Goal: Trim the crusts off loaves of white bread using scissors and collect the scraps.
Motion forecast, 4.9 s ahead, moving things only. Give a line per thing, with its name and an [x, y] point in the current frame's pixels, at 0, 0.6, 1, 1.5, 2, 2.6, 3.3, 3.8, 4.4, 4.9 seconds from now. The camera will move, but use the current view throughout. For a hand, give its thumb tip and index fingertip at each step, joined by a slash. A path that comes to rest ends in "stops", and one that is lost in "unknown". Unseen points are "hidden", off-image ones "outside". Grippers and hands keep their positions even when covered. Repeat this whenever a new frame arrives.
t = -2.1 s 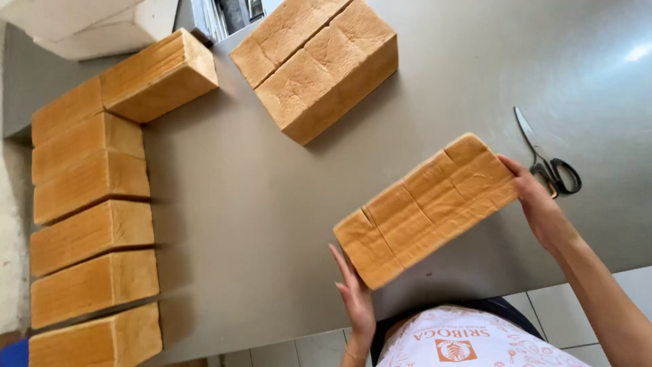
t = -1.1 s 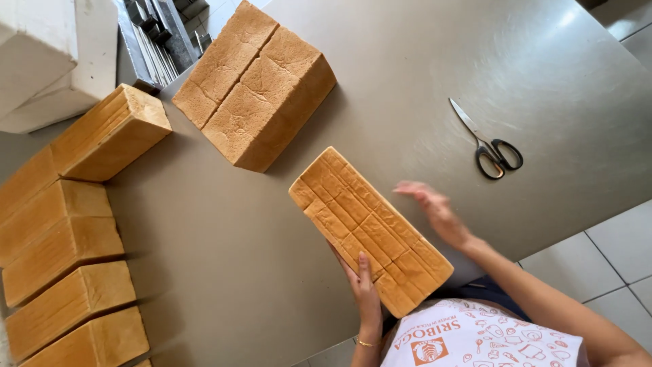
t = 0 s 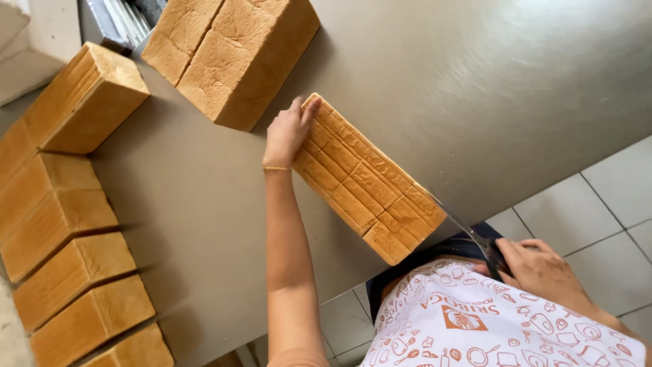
black-handled scissors: [476, 238] [469, 232] [463, 222] [456, 218] [448, 213] [440, 205] [427, 193] [419, 187] [409, 176] [403, 173]
left hand: [316, 103]/[306, 103] [314, 98]/[314, 118] [313, 98]/[313, 108] [312, 97]/[313, 110] [310, 95]/[312, 113] [310, 94]/[311, 115] [310, 96]/[310, 116] [310, 97]/[311, 114] [311, 96]/[310, 121] [309, 104]/[307, 131]
right hand: [495, 269]/[500, 250] [474, 266]/[503, 257] [464, 259]/[500, 249] [457, 251]/[493, 249] [449, 245]/[480, 243] [438, 232]/[472, 234] [428, 223]/[460, 224] [421, 215]/[452, 210] [403, 205]/[444, 201] [407, 195]/[440, 190]

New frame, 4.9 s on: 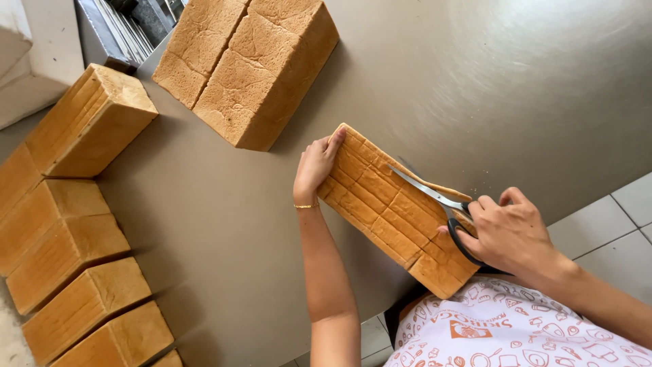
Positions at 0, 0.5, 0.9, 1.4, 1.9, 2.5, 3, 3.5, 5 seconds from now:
loaf of white bread: [399, 211] [399, 211] [401, 211] [402, 211] [404, 210] [405, 210] [404, 209] [403, 209] [390, 229]
black-handled scissors: [446, 203] [441, 200] [436, 196] [424, 185] [415, 179] [405, 169] [399, 165] [384, 153] [499, 239]
left hand: [342, 132]/[336, 157] [342, 131]/[338, 154] [341, 131]/[338, 150] [336, 127]/[340, 138] [330, 126]/[335, 143] [324, 122]/[337, 141] [322, 120]/[335, 138] [320, 120]/[338, 150] [309, 195]/[307, 184]
right hand: [450, 225]/[484, 218] [449, 221]/[475, 216] [433, 221]/[470, 211] [428, 205]/[459, 199] [413, 198]/[450, 191] [414, 198]/[434, 184] [408, 191]/[426, 175] [389, 177]/[412, 162] [499, 264]/[489, 290]

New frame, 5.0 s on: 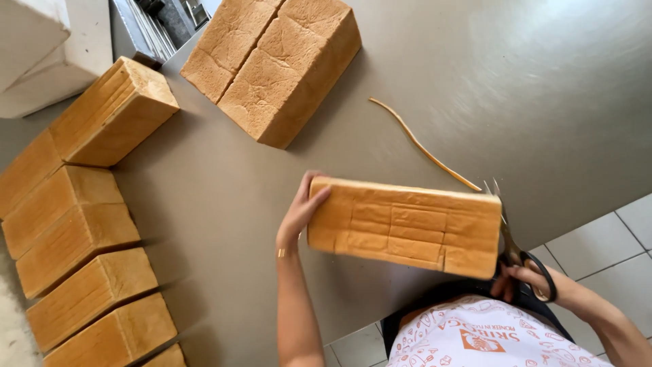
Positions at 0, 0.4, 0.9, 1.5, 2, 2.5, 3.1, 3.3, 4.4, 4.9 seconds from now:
loaf of white bread: [403, 228] [379, 251] [369, 220] [373, 215] [374, 218] [373, 218] [371, 217] stops
black-handled scissors: [510, 245] [450, 188] [383, 156] [485, 259] [483, 254] [478, 252] [468, 245] [469, 248] [450, 235] [445, 232]
left hand: [327, 190]/[325, 180] [287, 287]/[304, 263] [375, 241]/[342, 242] [310, 142]/[301, 141] [319, 139]/[309, 169] [318, 139]/[307, 169] [387, 202]/[366, 175] [381, 201]/[357, 176] stops
right hand: [510, 269]/[499, 294] [436, 224]/[436, 232] [375, 181]/[375, 174] [490, 294]/[515, 270] [492, 290]/[516, 267] [480, 284]/[511, 270] [471, 283]/[508, 263] [479, 277]/[510, 265] [453, 260]/[484, 251] [451, 254]/[476, 249]

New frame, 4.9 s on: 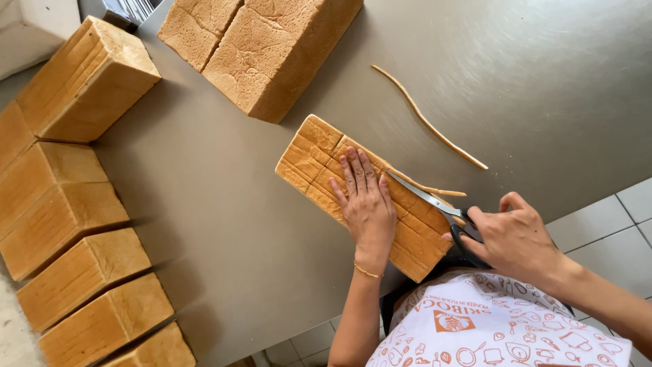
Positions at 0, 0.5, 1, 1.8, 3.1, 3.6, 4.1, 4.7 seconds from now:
black-handled scissors: [449, 211] [437, 199] [426, 191] [412, 180] [387, 161] [376, 156] [364, 144] [356, 141]
left hand: [384, 177]/[360, 152] [381, 179]/[353, 154] [382, 178]/[354, 154] [384, 176]/[353, 153] [359, 170]/[327, 146] [357, 169]/[326, 144] [356, 169]/[325, 144] [347, 169]/[325, 144]
right hand: [455, 235]/[482, 229] [446, 224]/[468, 204] [440, 215]/[459, 200] [420, 197]/[443, 188] [399, 187]/[419, 170] [387, 179]/[407, 162] [374, 168]/[396, 150] [368, 163]/[389, 147]

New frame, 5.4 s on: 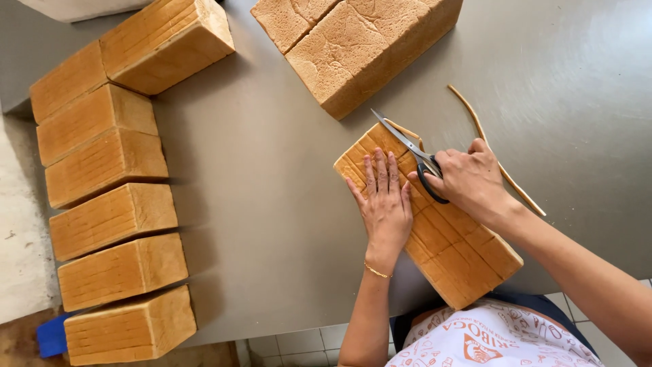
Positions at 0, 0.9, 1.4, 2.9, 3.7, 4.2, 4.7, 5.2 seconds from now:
loaf of white bread: [428, 215] [429, 218] [435, 212] [216, 125] [175, 95] [182, 101] stops
black-handled scissors: [417, 154] [509, 213] [614, 195] hidden hidden hidden hidden [588, 219]
loaf of white bread: [371, 49] [371, 49] [371, 49] [371, 49] [371, 49] [395, 43] [392, 57] [391, 178]
left hand: [409, 183]/[393, 153] [408, 186]/[391, 155] [356, 137]/[358, 128] [194, 134]/[219, 129] [156, 111]/[179, 128] [291, 75]/[285, 86] [306, 85]/[311, 84] [254, 248]/[269, 204]
right hand: [422, 177]/[445, 168] [487, 204]/[503, 228] [607, 209]/[637, 220] [260, 143]/[258, 115] [239, 147]/[233, 110] outside outside [523, 170]/[475, 119]

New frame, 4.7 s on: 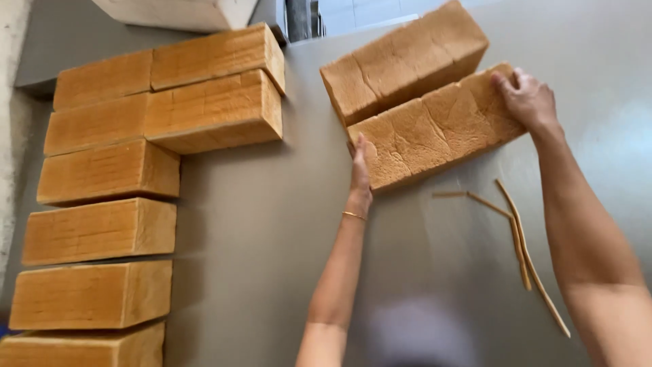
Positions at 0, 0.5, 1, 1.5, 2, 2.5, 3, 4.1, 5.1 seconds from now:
loaf of white bread: [438, 127] [436, 255] [345, 329] [405, 309] [465, 311] [411, 335] [413, 339] [442, 314] [462, 301]
thin bread crust strips: [517, 236] [517, 236] [517, 236] [541, 235] outside outside [647, 303] [602, 284] [591, 286]
left hand: [362, 137]/[359, 135] [280, 313]/[300, 257] outside/[252, 344] [348, 366]/[320, 339] outside/[439, 317] outside outside [458, 358]/[418, 323] [488, 346]/[445, 308]
right hand: [495, 75]/[509, 83] outside/[571, 228] [464, 309]/[450, 283] [521, 263]/[533, 234] outside/[542, 329] [523, 265]/[539, 243] [559, 236]/[561, 228] [531, 262]/[561, 225] [630, 352]/outside

